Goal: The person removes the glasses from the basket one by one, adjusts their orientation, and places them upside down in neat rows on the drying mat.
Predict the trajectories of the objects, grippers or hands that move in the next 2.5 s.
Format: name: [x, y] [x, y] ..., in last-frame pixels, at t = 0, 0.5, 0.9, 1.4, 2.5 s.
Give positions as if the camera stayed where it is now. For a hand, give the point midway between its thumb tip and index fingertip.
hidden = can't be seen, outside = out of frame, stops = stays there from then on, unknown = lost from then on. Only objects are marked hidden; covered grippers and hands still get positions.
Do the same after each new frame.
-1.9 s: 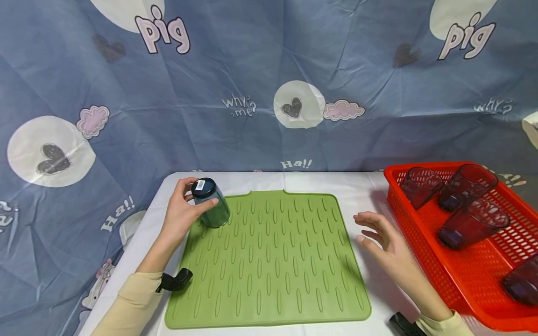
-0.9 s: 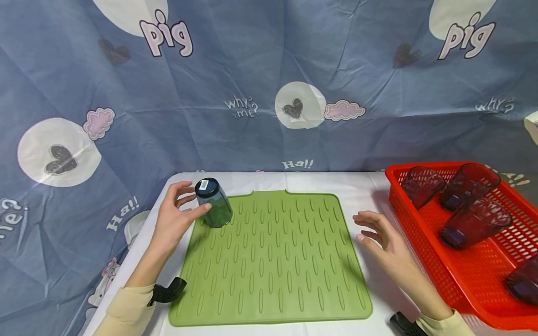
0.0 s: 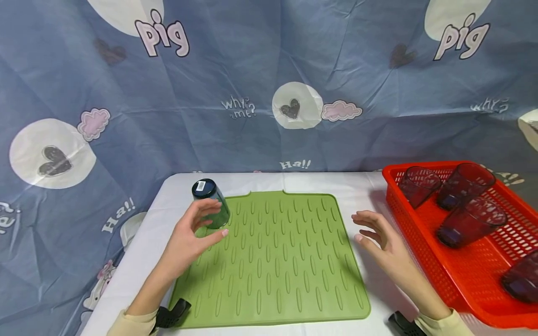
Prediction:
left hand: [216, 216] [244, 237] [254, 247] [263, 258] [260, 254]
right hand: [351, 225] [350, 226] [347, 229] [342, 235] [400, 245]

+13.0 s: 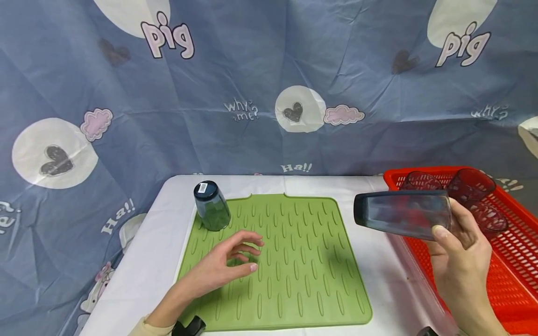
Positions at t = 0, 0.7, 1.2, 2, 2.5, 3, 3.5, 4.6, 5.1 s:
dark blue translucent glass: [403, 214] [389, 212] [375, 214] [349, 226] [337, 233] [322, 244] [312, 253] [303, 262] [303, 261]
left hand: [255, 253] [254, 252] [256, 250] [261, 249] [267, 251] [271, 256] [275, 258] [279, 264] [278, 264]
right hand: [433, 211] [415, 208] [401, 209] [374, 222] [360, 227] [347, 238] [336, 245] [325, 253] [325, 252]

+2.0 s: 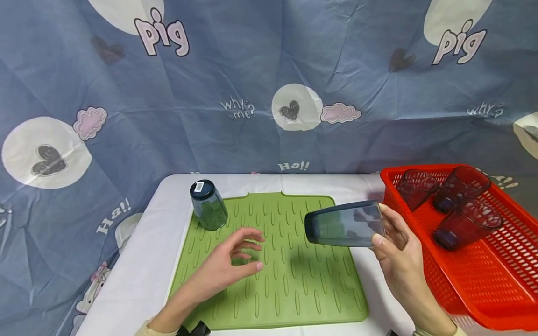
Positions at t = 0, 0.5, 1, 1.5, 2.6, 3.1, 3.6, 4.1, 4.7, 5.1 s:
dark blue translucent glass: [346, 225] [333, 232] [319, 243] [309, 252] [300, 261] [300, 260] [298, 258] [295, 255] [289, 248] [287, 247]
left hand: [258, 249] [264, 251] [268, 255] [272, 258] [276, 263] [275, 263] [272, 261] [268, 258] [261, 252] [260, 250]
right hand: [371, 220] [357, 226] [344, 237] [333, 243] [322, 252] [322, 251] [330, 243] [347, 235] [351, 231] [354, 230]

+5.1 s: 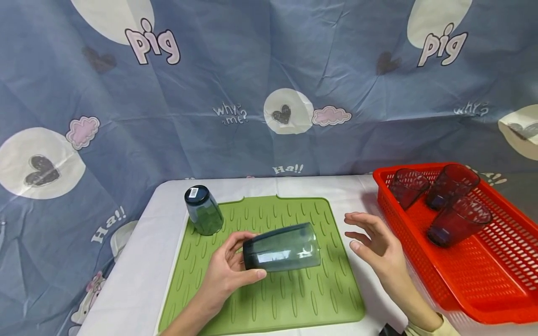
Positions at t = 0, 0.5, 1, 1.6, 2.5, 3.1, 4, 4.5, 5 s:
dark blue translucent glass: [282, 249] [279, 246] [277, 246] [272, 245] [266, 242] [257, 233] [244, 222] [246, 219] [247, 218]
left hand: [255, 253] [251, 251] [249, 249] [245, 245] [240, 238] [231, 233] [221, 223] [226, 217] [229, 212]

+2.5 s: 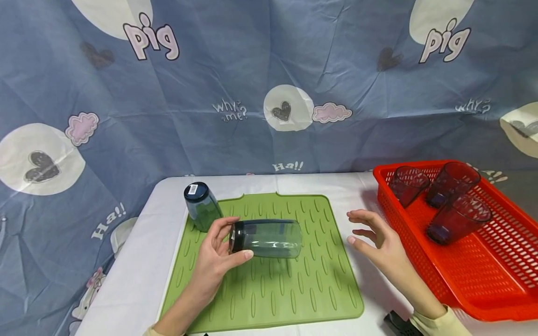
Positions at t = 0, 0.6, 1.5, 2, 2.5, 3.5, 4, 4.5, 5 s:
dark blue translucent glass: [266, 239] [257, 230] [243, 220] [246, 217] [246, 216] [249, 211] [253, 208] [257, 205] [260, 203]
left hand: [239, 236] [231, 231] [220, 220] [225, 214] [229, 210] [232, 202] [241, 197] [246, 192] [253, 188]

